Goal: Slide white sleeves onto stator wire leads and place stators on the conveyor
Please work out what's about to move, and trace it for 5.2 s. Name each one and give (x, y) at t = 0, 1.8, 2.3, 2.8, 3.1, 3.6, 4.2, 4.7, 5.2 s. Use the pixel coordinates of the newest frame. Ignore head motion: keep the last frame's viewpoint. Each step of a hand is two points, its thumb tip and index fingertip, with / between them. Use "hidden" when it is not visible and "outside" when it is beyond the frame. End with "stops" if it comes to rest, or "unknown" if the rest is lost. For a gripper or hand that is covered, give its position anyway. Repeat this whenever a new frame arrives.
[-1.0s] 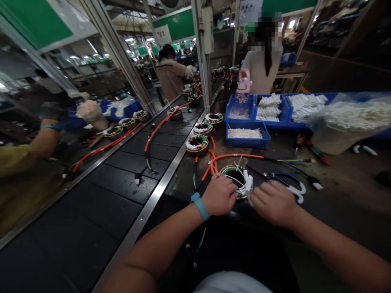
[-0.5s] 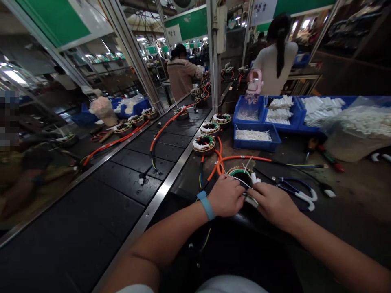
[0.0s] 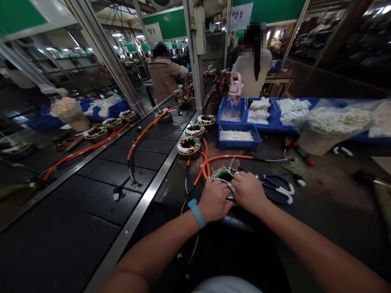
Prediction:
stator with orange cable and tied white sleeves: (224, 184) (229, 188) (230, 188) stops
white cable tie: hidden hidden hidden hidden (271, 199) (250, 225) (246, 220) (237, 203) (240, 205)
left hand: (239, 203)/(230, 197) (233, 205)/(226, 200) (232, 204)/(228, 199) (233, 202)/(231, 199) (235, 203)/(237, 193) (233, 200)/(236, 177) (237, 202)/(237, 191) (234, 199)/(239, 189) (234, 202)/(244, 199)

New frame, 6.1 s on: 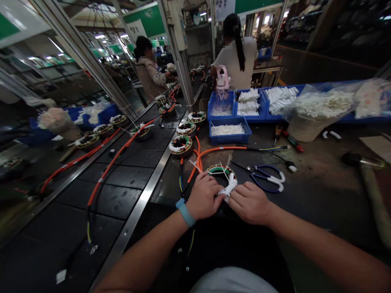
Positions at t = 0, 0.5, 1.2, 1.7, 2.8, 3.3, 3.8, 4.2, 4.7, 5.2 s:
white cable tie: (225, 193) (224, 181) hidden hidden hidden hidden hidden hidden hidden hidden
shallow blue plastic bin: (229, 130) (229, 130) (226, 130) (200, 116) hidden hidden (220, 128) stops
mallet with wooden handle: (373, 189) (373, 189) (373, 189) (373, 189) hidden (285, 198) (330, 187) (355, 180) (364, 188) (364, 188)
blue-handled pliers: (263, 177) (263, 177) (263, 177) (263, 177) (263, 177) (263, 177) (263, 177) (263, 177) (261, 177) (286, 215)
left hand: (226, 194)/(226, 191) (228, 197)/(221, 194) (227, 196)/(222, 194) (227, 195)/(225, 191) (227, 195)/(230, 185) (227, 194)/(228, 184) (225, 198)/(228, 186) (225, 197)/(228, 186) (223, 198)/(227, 188) (230, 180)/(230, 176)
right hand: (228, 195)/(233, 198) (225, 185)/(228, 189) (243, 141)/(240, 131) (227, 140)/(216, 128) unknown

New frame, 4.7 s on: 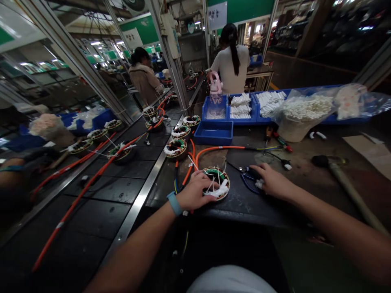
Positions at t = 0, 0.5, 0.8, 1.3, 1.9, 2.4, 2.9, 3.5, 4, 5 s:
blue-handled pliers: (253, 178) (274, 212) (255, 199) (257, 191) (252, 187) (237, 180) (236, 182) (231, 179) (258, 192) (241, 195)
bunch of white cable tie offcuts: hidden hidden hidden (223, 162) (207, 162) (202, 169) (194, 169) (194, 165) (193, 176) (196, 186)
left hand: (216, 200)/(220, 190) (223, 182)/(223, 179) (223, 183)/(223, 183) (225, 170)/(228, 158) (206, 171)/(210, 159) (204, 168)/(206, 170) (195, 169)/(197, 161) (199, 161)/(200, 165) (200, 173)/(202, 170) (200, 180)/(202, 184)
right hand: (264, 184)/(251, 167) (268, 203)/(255, 196) (254, 190)/(246, 188) (256, 185)/(249, 179) (252, 182)/(244, 175) (238, 175)/(232, 173) (239, 176)/(232, 174) (230, 174)/(224, 173) (258, 183)/(248, 181) (242, 191)/(235, 188)

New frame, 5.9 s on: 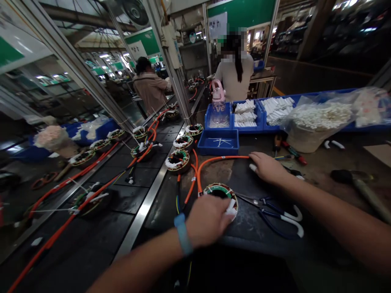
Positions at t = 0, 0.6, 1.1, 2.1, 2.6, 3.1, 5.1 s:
stator with orange cable and tied white sleeves: (220, 203) (221, 204) (221, 211) (219, 212) (204, 237) (207, 226) (179, 191)
left hand: (226, 195)/(228, 188) (238, 225)/(236, 207) (247, 247)/(251, 219) (224, 205)/(224, 217) (162, 205)/(182, 237) (163, 204)/(185, 227) (188, 205)/(186, 199)
right hand: (257, 170)/(250, 161) (289, 155)/(289, 152) (293, 167)/(275, 177) (236, 163)/(231, 173) (244, 221)/(240, 217) (230, 260)/(230, 262) (233, 262)/(228, 265)

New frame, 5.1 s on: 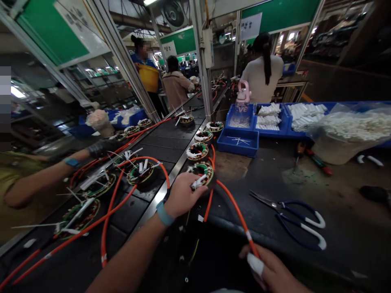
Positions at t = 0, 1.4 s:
stator with orange cable and tied white sleeves: (200, 175) (186, 174)
stator with orange cable and loose sleeved leads: (79, 218) (43, 242)
left hand: (207, 187)/(205, 182) (44, 279)/(76, 254)
right hand: (242, 245)/(235, 249) outside

